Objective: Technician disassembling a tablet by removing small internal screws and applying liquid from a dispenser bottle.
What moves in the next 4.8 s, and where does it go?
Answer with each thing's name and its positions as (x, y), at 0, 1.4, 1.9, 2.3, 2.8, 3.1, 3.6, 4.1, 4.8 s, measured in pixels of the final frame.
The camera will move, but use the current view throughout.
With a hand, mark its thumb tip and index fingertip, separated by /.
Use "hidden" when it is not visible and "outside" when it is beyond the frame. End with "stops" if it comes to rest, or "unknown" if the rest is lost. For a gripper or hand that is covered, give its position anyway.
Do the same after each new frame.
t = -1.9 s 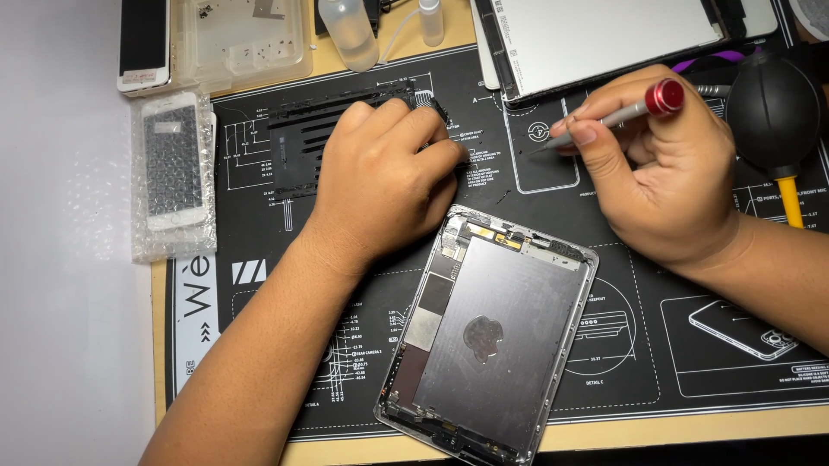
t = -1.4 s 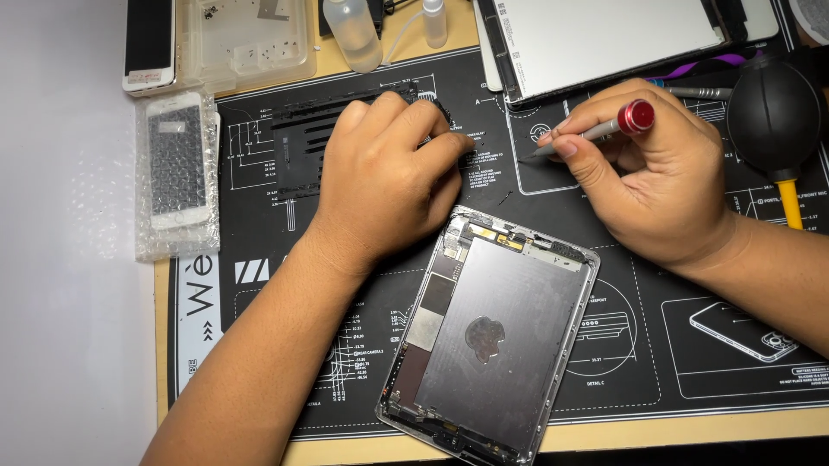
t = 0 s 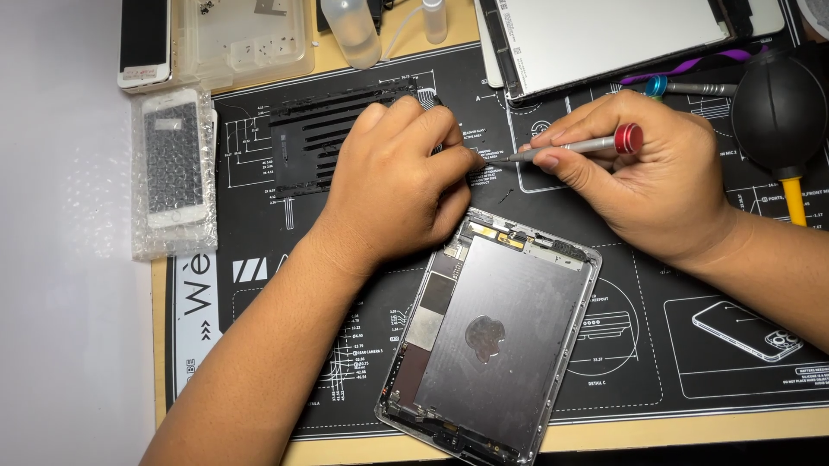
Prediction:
red-capped precision screwdriver: (574, 149) (574, 147) (605, 148) (599, 170) (577, 201) (570, 208) stops
left hand: (455, 172)/(458, 170) (472, 177)/(474, 172) (453, 176)/(443, 176) (488, 230)/(464, 212) (500, 218)/(463, 222) (497, 210)/(461, 222) (516, 246)/(485, 217) (503, 204)/(471, 243) (529, 239)/(473, 239)
right hand: (537, 156)/(555, 145) (541, 148)/(558, 145) (565, 143)/(584, 144) (563, 191)/(647, 66) (552, 222)/(605, 150) (547, 228)/(590, 163) (544, 231)/(585, 175) stops

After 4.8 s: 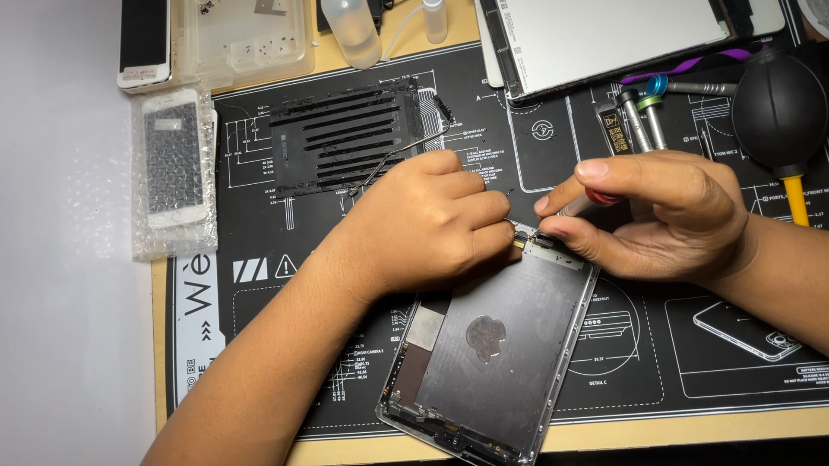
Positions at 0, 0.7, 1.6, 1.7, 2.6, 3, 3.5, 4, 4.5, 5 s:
red-capped precision screwdriver: (571, 210) (570, 208) (562, 190) (562, 191) (598, 218) stops
left hand: (529, 239)/(473, 239) (503, 214)/(475, 250) (527, 239)/(475, 243) (523, 228)/(474, 245) (540, 260)/(506, 252) (535, 248)/(502, 255) (523, 231)/(506, 247) (534, 256)/(497, 255) (526, 255)/(521, 252) (523, 252)/(518, 255)
right hand: (546, 228)/(591, 172) (548, 226)/(591, 168) (553, 200)/(576, 123) (554, 204)/(579, 129) (584, 217)/(598, 171) (593, 217)/(604, 155) (590, 215)/(610, 156) (587, 215)/(611, 171) (583, 217)/(613, 175) (580, 221)/(606, 173)

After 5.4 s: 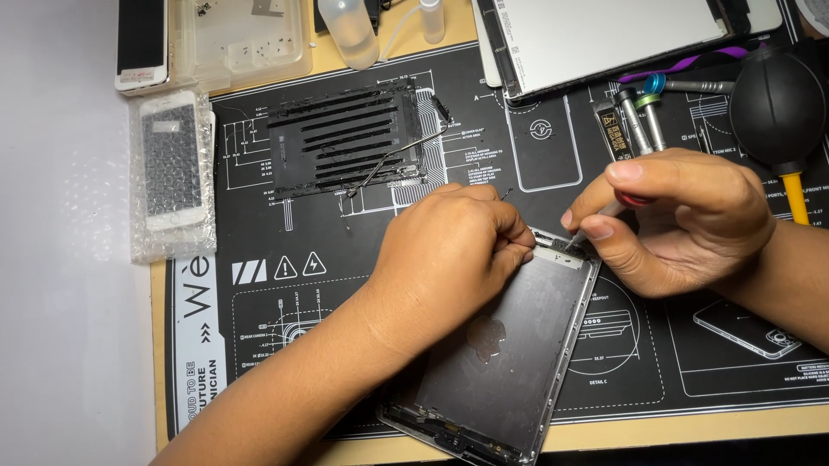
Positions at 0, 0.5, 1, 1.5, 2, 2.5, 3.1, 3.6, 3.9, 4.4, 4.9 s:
red-capped precision screwdriver: (601, 217) (641, 189) (631, 121) (610, 209) (612, 221) (616, 225) (624, 231) stops
small white-capped dropper bottle: (431, 21) (431, 21) (431, 21) (431, 21) (431, 21) (431, 21) (431, 10) (508, 79) (599, 161) (585, 261) (570, 262)
left hand: (523, 250)/(516, 254) (522, 256)/(523, 222) (534, 229)/(514, 250) (511, 213)/(507, 245) (491, 215)/(493, 237) (485, 223)/(486, 242) (476, 226)/(482, 244) (471, 229)/(473, 242) (465, 232)/(482, 237) (464, 227)/(472, 237) (467, 229)/(469, 244)
right hand: (589, 221)/(615, 164) (607, 191)/(640, 133) (609, 133)/(606, 92) (603, 222)/(608, 191) (603, 236)/(643, 231) (561, 170)/(581, 133) (430, 39)/outside unknown

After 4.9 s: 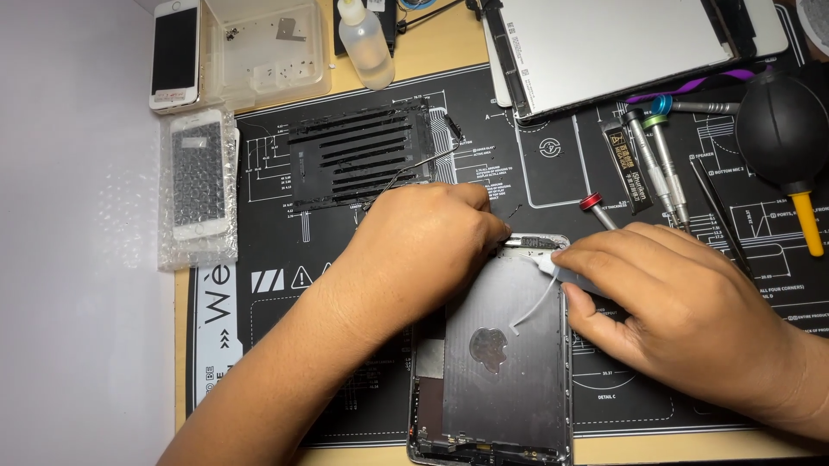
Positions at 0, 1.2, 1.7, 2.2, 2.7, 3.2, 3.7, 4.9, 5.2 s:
small white-capped dropper bottle: (573, 274) (569, 272) (585, 286) (582, 287) (574, 281) (567, 278) (561, 276) (576, 281) (577, 282)
right hand: (567, 281)/(560, 262) (563, 291)/(562, 264) (571, 296)/(576, 268) (572, 295)/(579, 274) (567, 294)/(573, 272) (566, 295)/(565, 274) (561, 294)/(559, 269) (577, 291)/(576, 272) (576, 292)/(577, 272)

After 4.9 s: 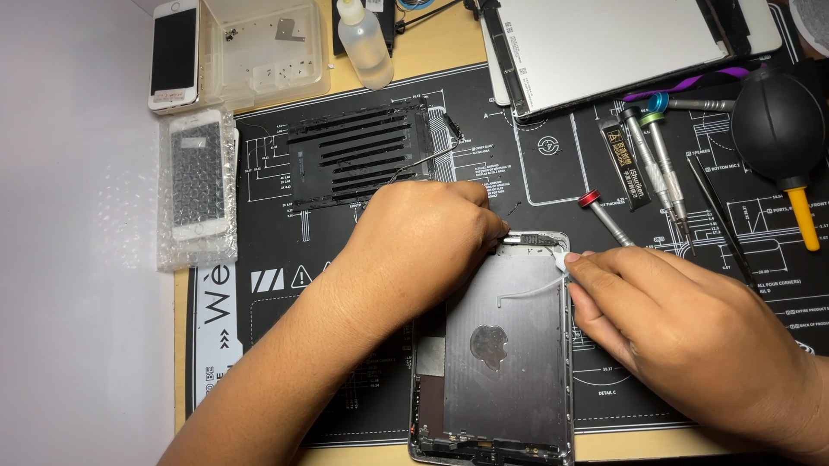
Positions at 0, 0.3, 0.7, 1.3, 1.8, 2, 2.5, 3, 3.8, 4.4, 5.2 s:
small white-capped dropper bottle: (574, 277) (574, 278) (590, 272) (513, 83) (450, 40) (450, 36) stops
left hand: (468, 236)/(474, 250) (469, 235)/(473, 250) (466, 236)/(474, 249) (470, 237)/(476, 246) (463, 238)/(475, 246) (464, 238)/(476, 247) (463, 238)/(474, 248) (467, 236)/(469, 248) (468, 240)/(470, 249) (466, 234)/(467, 253) (451, 230)/(464, 240)
right hand: (574, 287)/(573, 268) (574, 288)/(575, 268) (580, 279)/(576, 242) (509, 102)/(522, 74) (443, 54)/(462, 18) (445, 48)/outside (450, 58)/(448, 9) (488, 95)/(485, 34) (574, 442)/(549, 421) (623, 449)/(595, 411) (617, 427)/(581, 406)

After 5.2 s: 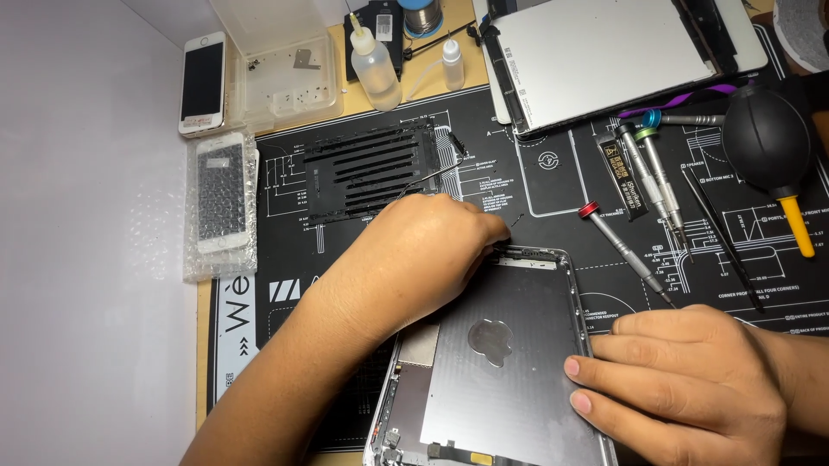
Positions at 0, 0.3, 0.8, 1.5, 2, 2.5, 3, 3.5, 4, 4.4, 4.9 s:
opened tablet housing: (490, 347) (490, 348) (490, 347) (493, 346) (494, 346) (495, 348) (494, 349) (493, 355) (494, 353) (536, 287) (497, 352)
left hand: (461, 241)/(474, 250) (469, 237)/(479, 239) (475, 239)/(488, 234) (454, 247)/(492, 209) (453, 245)/(493, 213) (448, 244)/(490, 219) (454, 245)/(490, 223) (450, 243)/(488, 230) (473, 254)/(483, 243) (564, 435)/(525, 396) outside
right hand: (622, 424)/(587, 405) (617, 418)/(586, 397) (616, 412)/(586, 391) (627, 409)/(590, 388) (633, 413)/(591, 388) (623, 416)/(591, 392) (630, 420)/(592, 396) (609, 427)/(580, 402) (613, 424)/(584, 400) (612, 442)/(590, 401) (604, 424)/(592, 399)

